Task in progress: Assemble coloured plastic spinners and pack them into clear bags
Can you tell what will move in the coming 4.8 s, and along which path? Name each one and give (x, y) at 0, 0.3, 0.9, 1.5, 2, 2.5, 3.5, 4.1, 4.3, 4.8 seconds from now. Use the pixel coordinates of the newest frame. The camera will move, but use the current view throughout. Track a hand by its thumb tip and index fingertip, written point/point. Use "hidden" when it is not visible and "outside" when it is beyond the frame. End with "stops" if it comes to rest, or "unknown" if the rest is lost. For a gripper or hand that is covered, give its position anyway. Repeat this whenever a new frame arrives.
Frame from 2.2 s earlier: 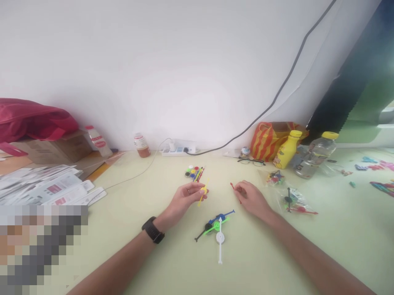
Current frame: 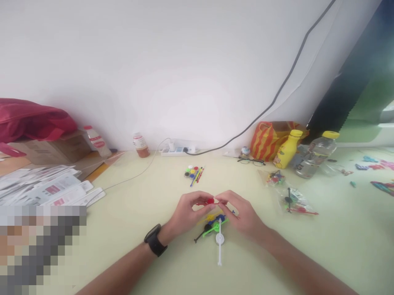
red spinner arrow: (212, 202) (211, 205) (213, 207) (216, 201) (199, 183) (198, 185) (209, 211) stops
red round spinner base: (211, 201) (211, 203) (212, 207) (213, 200) (199, 183) (198, 185) (209, 211) (211, 212) (210, 210) hidden
white spinner: (220, 238) (220, 238) (220, 238) (220, 238) (220, 238) (220, 238) (218, 228) (217, 223) (216, 219) (216, 225)
black spinner: (207, 228) (207, 228) (207, 228) (207, 228) (207, 228) (207, 228) (204, 233) (200, 218) (199, 214) (199, 214)
green spinner: (216, 227) (216, 227) (216, 227) (216, 227) (216, 227) (216, 227) (218, 220) (220, 218) (223, 212) (220, 217)
blue spinner: (221, 218) (221, 218) (221, 218) (221, 218) (221, 218) (221, 218) (223, 216) (228, 219) (228, 221) (230, 216)
left hand: (215, 207)/(216, 202) (213, 207)/(214, 204) (216, 212)/(216, 209) (213, 203)/(213, 200) (196, 183)/(198, 181) (197, 183)/(200, 183) (218, 229)/(221, 211) (217, 225)/(226, 213) (215, 223)/(223, 214) (215, 228)/(219, 216)
right hand: (222, 206)/(214, 203) (222, 201)/(218, 201) (222, 201)/(219, 199) (228, 199)/(230, 213) (235, 185)/(237, 206) (234, 184)/(235, 204) (214, 237)/(208, 209) (219, 228)/(215, 214) (225, 233)/(214, 215) (229, 226)/(223, 218)

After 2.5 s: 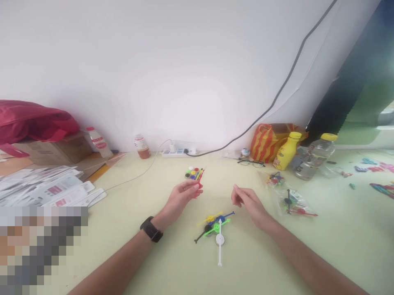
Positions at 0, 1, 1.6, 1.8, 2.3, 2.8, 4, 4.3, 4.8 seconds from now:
red spinner arrow: (199, 185) (210, 211) (212, 213) (210, 210) (212, 213) stops
red round spinner base: (199, 185) (210, 211) (212, 212) (210, 210) hidden hidden (213, 214) stops
white spinner: (220, 239) (219, 228) (217, 223) (217, 220) (216, 225) stops
black spinner: (207, 229) (205, 233) (200, 218) (200, 214) stops
green spinner: (216, 227) (219, 220) (220, 218) (223, 212) (221, 218) (221, 220) stops
blue spinner: (221, 220) (224, 216) (228, 219) stops
clear plastic bag: hidden hidden hidden hidden hidden (231, 154) (228, 156) (235, 163) (223, 171)
left hand: (198, 184)/(200, 184) (218, 229)/(221, 212) (217, 226)/(227, 214) (216, 224)/(224, 214) (216, 228)/(220, 217) (215, 225)/(214, 223) (201, 191)/(200, 202) (200, 189)/(199, 200) (223, 179)/(220, 167)
right hand: (234, 185)/(236, 205) (215, 237)/(209, 210) (220, 228)/(215, 215) (225, 233)/(215, 215) (229, 227)/(224, 218) (224, 239)/(219, 220) (230, 154)/(230, 155) (241, 158)/(243, 160) (226, 150)/(240, 162)

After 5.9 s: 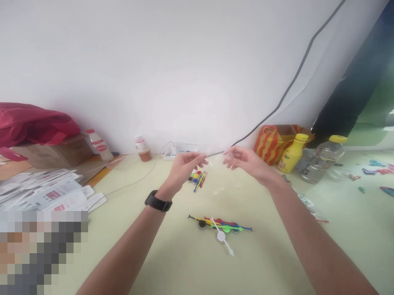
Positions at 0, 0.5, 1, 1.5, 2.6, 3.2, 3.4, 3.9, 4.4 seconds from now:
clear plastic bag: (217, 170) (219, 171) (211, 161) (222, 164) (217, 163) (215, 165) (215, 162) (211, 161) (199, 166)
left hand: (206, 155)/(208, 161) (205, 160)/(203, 164) (190, 152)/(190, 157) (222, 179)/(224, 180) (204, 167)/(205, 170) (212, 176)/(220, 183) (220, 172)/(229, 170) (219, 181)/(213, 152) (205, 173)/(199, 154)
right hand: (226, 162)/(225, 161) (232, 173)/(229, 168) (235, 157)/(232, 151) (232, 156)/(225, 147) (232, 155)/(230, 150) (214, 162)/(212, 147) (225, 147)/(218, 142) (226, 146)/(223, 139) (213, 225)/(212, 218)

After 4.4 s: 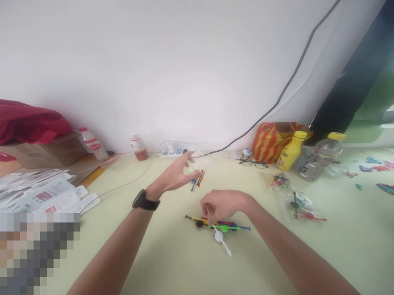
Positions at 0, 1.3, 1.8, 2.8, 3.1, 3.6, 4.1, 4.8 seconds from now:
yellow spinner: (206, 222) (206, 222) (206, 222) (207, 220) (210, 192) (242, 143) (219, 152) (230, 148)
red spinner arrow: (215, 222) (215, 222) (215, 222) (214, 217) (215, 195) (235, 153) (220, 164) (209, 184)
red round spinner base: (215, 222) (215, 222) (215, 222) (214, 217) (215, 195) (235, 153) (220, 164) (209, 184)
white spinner: (219, 236) (235, 154) (212, 175) hidden hidden hidden hidden hidden
black spinner: (199, 224) (199, 224) (199, 224) (197, 216) (204, 185) (244, 134) (223, 145) (236, 138)
clear plastic bag: (196, 166) (196, 178) (201, 180) (191, 177) (191, 177) (203, 181) (204, 185) (207, 183)
left hand: (201, 173)/(196, 153) (197, 183)/(208, 169) (203, 182)/(213, 172) (193, 170)/(202, 166) (191, 168)/(200, 166) (204, 181)/(214, 173) (213, 182)/(222, 171) (211, 180)/(221, 169)
right hand: (210, 226)/(209, 219) (250, 156)/(252, 154) (224, 167)/(223, 165) (194, 216)/(198, 215) (203, 183)/(207, 185) (246, 133)/(248, 136) (227, 142)/(228, 148) (238, 135)/(240, 141)

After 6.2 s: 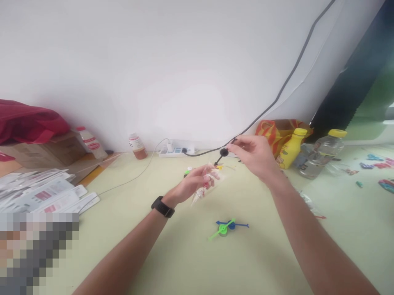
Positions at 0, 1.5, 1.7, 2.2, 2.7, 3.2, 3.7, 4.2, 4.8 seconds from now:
yellow spinner: (218, 168) (208, 186) (205, 175) (213, 179) (215, 180) (217, 175) (213, 180) (215, 181) (219, 190)
red spinner arrow: (207, 184) (204, 189) (201, 182) (215, 184) (218, 180) (220, 176) (220, 182) (219, 183) (224, 191)
red round spinner base: (207, 184) (204, 189) (201, 182) (215, 184) (217, 183) (218, 183) (220, 182) (219, 183) hidden
black spinner: (223, 152) (217, 181) (211, 171) (216, 174) (215, 173) (218, 168) (211, 178) (212, 176) (218, 187)
clear plastic bag: (206, 184) (206, 187) (205, 179) (215, 182) (215, 177) (218, 172) (220, 176) (218, 176) (220, 186)
left hand: (211, 179)/(218, 173) (211, 171)/(213, 166) (208, 166)/(205, 163) (201, 162)/(203, 159) (222, 191)/(220, 187) (221, 190)/(219, 173) (221, 188)/(219, 166) (225, 191)/(222, 187) (227, 197)/(224, 195)
right hand: (227, 145)/(230, 154) (218, 163)/(219, 165) (216, 173)/(217, 170) (222, 166)/(219, 169) (223, 166)/(223, 165) (229, 154)/(230, 156) (227, 158)/(227, 161) (224, 156)/(224, 153) (222, 179)/(225, 183)

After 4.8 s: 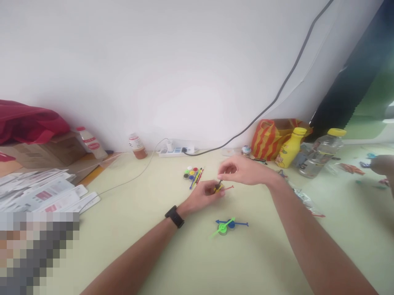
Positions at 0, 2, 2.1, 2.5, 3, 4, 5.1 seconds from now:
yellow spinner: (218, 188) (216, 187) (216, 186) (217, 190) (220, 194) (212, 182) (213, 189)
black spinner: (217, 186) (222, 184) (221, 183) (223, 185) (226, 187) (210, 182) (215, 185)
green spinner: (222, 229) (222, 229) (222, 229) (222, 229) (222, 229) (220, 217) (225, 162)
blue spinner: (231, 224) (231, 224) (231, 224) (231, 224) (231, 224) (223, 218) (224, 169)
clear plastic bag: (220, 185) (219, 186) (219, 186) (221, 191) (223, 191) (211, 182) (215, 186)
left hand: (227, 195)/(223, 193) (226, 195)/(220, 189) (226, 195)/(220, 189) (229, 196)/(224, 196) (233, 205)/(224, 200) (221, 192)/(219, 180) (225, 193)/(221, 182)

